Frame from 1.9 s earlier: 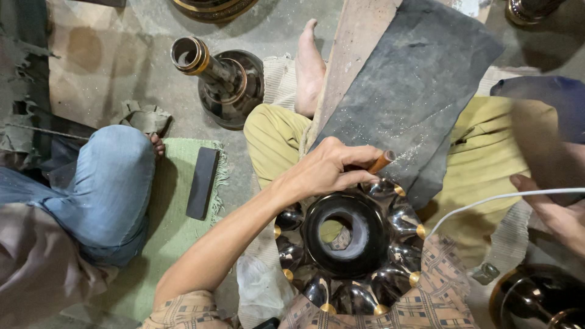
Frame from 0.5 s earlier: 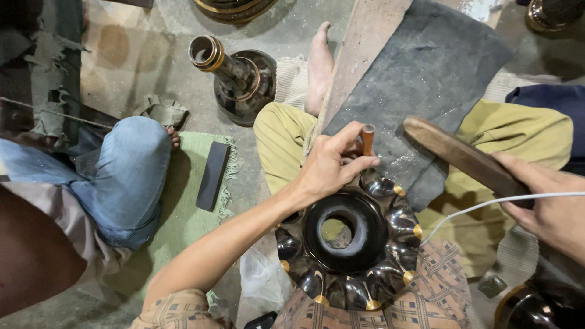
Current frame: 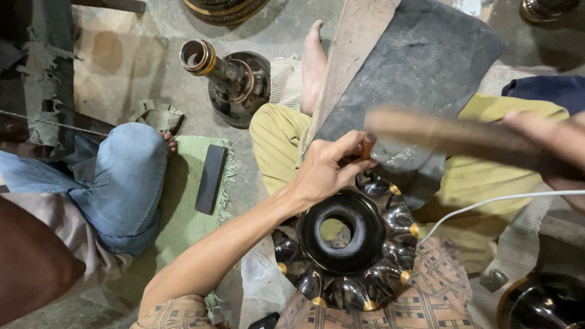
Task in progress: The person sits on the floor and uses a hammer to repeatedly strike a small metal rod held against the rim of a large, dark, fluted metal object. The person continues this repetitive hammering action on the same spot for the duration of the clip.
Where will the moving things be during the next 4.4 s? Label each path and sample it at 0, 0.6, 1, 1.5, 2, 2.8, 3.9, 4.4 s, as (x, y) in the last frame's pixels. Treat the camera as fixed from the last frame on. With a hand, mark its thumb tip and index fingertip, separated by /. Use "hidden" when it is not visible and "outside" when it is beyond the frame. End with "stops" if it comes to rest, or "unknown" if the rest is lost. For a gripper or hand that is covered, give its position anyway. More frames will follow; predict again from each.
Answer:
small chisel rod with orange handle: (367, 147) (368, 154) (370, 149) (371, 152) (371, 152) (374, 153) (373, 158) (374, 159)
flat wooden mallet stick: (466, 140) (462, 150) (481, 132) (473, 143) (471, 145) (497, 119) (467, 157) (468, 157)
left hand: (372, 165)/(368, 142) (374, 167)/(365, 152) (374, 166)/(369, 147) (376, 168)/(370, 149) (377, 167)/(369, 153) (375, 171)/(370, 154) (375, 172)/(373, 154) (377, 174)/(369, 160)
right hand: (522, 166)/(510, 124) (531, 165)/(503, 123) (522, 161)/(512, 119) (525, 159)/(508, 121) (538, 164)/(511, 123) (529, 158)/(536, 113) (538, 187)/(505, 136) (536, 187)/(506, 140)

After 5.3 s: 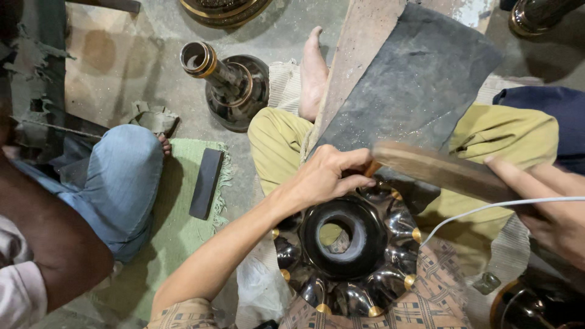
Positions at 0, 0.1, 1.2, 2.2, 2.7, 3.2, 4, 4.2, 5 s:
small chisel rod with orange handle: (372, 167) (371, 165) (389, 166) (394, 166) (392, 165) (390, 163) (391, 169) stops
flat wooden mallet stick: (452, 174) (458, 174) (564, 161) (569, 160) (534, 180) (513, 179) (510, 174) (473, 185) (473, 183)
left hand: (372, 183)/(364, 169) (374, 178)/(371, 167) (382, 179)/(401, 155) (384, 180)/(401, 157) (386, 181)/(401, 156) (382, 180)/(396, 155) (383, 184)/(400, 161) (383, 184)/(401, 161) (380, 188)/(397, 165)
right hand: (525, 206)/(499, 162) (520, 207)/(498, 159) (524, 199)/(550, 170) (528, 207)/(528, 164) (519, 202)/(526, 164) (519, 211)/(532, 164) (525, 206)/(516, 166) (522, 214)/(512, 178) (527, 216)/(509, 174)

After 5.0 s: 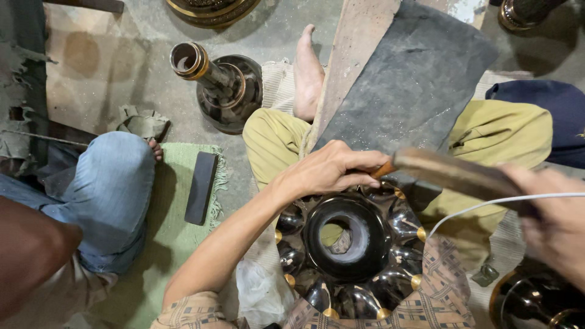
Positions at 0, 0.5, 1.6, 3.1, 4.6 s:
small chisel rod with orange handle: (385, 168) (382, 169) (330, 146) (368, 145) (383, 154)
flat wooden mallet stick: (466, 177) (462, 180) (522, 169) (483, 168) (506, 142)
left hand: (377, 186)/(392, 163) (378, 187)/(390, 164) (338, 165)/(338, 147) (371, 167)/(374, 138) (379, 173)/(385, 148)
right hand: (519, 207)/(501, 167) (526, 221)/(503, 173) (482, 205)/(495, 194) (452, 219)/(463, 215) (543, 186)/(534, 155)

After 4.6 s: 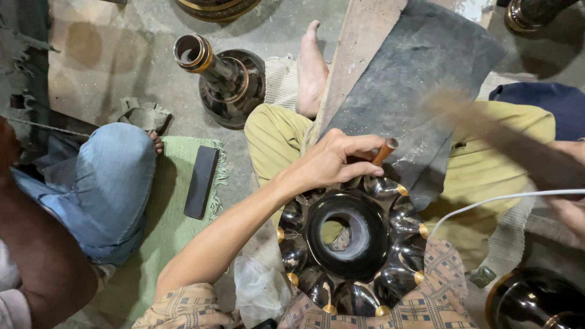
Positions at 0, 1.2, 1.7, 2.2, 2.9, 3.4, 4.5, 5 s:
small chisel rod with orange handle: (384, 153) (381, 159) (380, 164) (379, 164) (368, 140) (372, 148) stops
flat wooden mallet stick: (507, 144) (483, 168) (474, 175) (472, 181) (472, 147) (469, 141) (475, 139) (475, 139)
left hand: (380, 172)/(387, 147) (379, 182)/(381, 161) (378, 185)/(377, 166) (376, 184)/(385, 161) (374, 160)/(373, 127) (378, 165)/(368, 147) stops
right hand: (543, 190)/(535, 158) (537, 218)/(517, 183) (520, 213)/(521, 186) (523, 214)/(527, 191) (516, 181)/(515, 155) (513, 164)/(511, 141) (512, 171)/(511, 154) (514, 170)/(512, 156)

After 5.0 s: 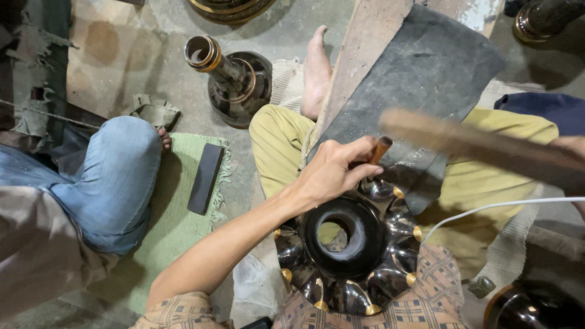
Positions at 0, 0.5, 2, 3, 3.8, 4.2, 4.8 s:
small chisel rod with orange handle: (379, 152) (381, 154) (379, 160) (379, 158) (380, 160) (380, 166) (382, 166)
flat wooden mallet stick: (483, 149) (483, 153) (479, 164) (536, 124) (505, 154) (476, 178) (497, 174)
left hand: (381, 170)/(372, 154) (380, 173)/(376, 155) (379, 177)/(371, 162) (379, 176)/(371, 161) (379, 180)/(372, 165) stops
right hand: (521, 181)/(520, 167) (520, 178)/(519, 167) (521, 180)/(517, 177) (531, 191)/(526, 182) (538, 202)/(536, 181) (536, 203)/(531, 179) (532, 211)/(523, 191)

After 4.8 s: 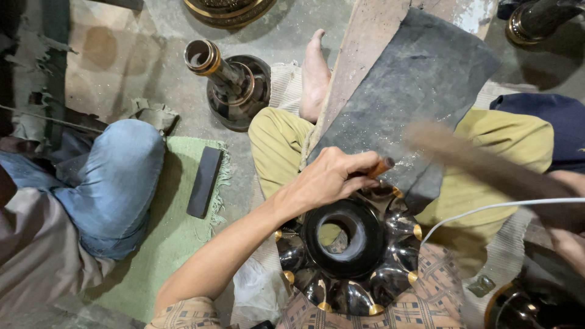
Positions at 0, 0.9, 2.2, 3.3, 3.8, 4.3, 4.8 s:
small chisel rod with orange handle: (380, 167) (391, 159) (398, 170) (395, 166) (394, 167) (393, 170) (389, 172)
flat wooden mallet stick: (494, 174) (568, 177) (559, 189) (507, 197) (533, 199) (544, 179) (536, 213)
left hand: (375, 184)/(370, 169) (382, 177)/(398, 148) (386, 185)/(407, 161) (386, 185)/(403, 157) (384, 187)/(400, 160) (383, 188)/(400, 163) (382, 191)/(397, 165)
right hand: (529, 210)/(519, 191) (514, 221)/(537, 212) (533, 240)/(553, 212) (553, 236)/(548, 205) (546, 241)/(568, 201) (540, 241)/(555, 209) (533, 245)/(546, 208)

